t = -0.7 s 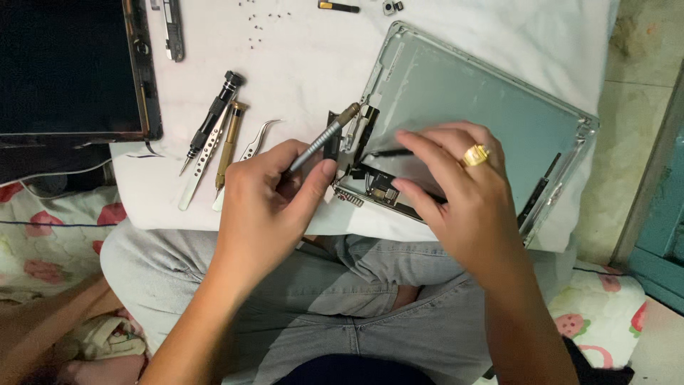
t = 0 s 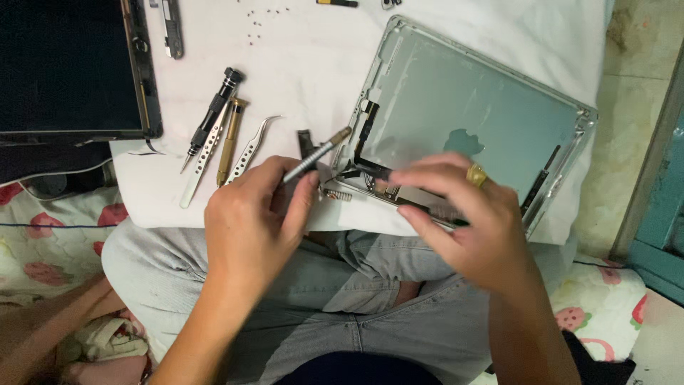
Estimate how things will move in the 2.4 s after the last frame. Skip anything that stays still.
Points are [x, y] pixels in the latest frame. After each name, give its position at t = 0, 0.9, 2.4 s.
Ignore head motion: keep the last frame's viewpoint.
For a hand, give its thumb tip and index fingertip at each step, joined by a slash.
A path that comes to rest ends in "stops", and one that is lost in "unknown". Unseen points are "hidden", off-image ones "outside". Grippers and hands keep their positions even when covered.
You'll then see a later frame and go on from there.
silver screwdriver with brass cap: [316, 155] [324, 146] [331, 158]
black antenna flex cable: [376, 170] [362, 106] [362, 106]
left hand: [313, 177]/[300, 185] [309, 166]/[290, 162] [311, 171]/[296, 167]
right hand: [397, 204]/[393, 179] [380, 180]/[379, 182] [392, 181]/[386, 185]

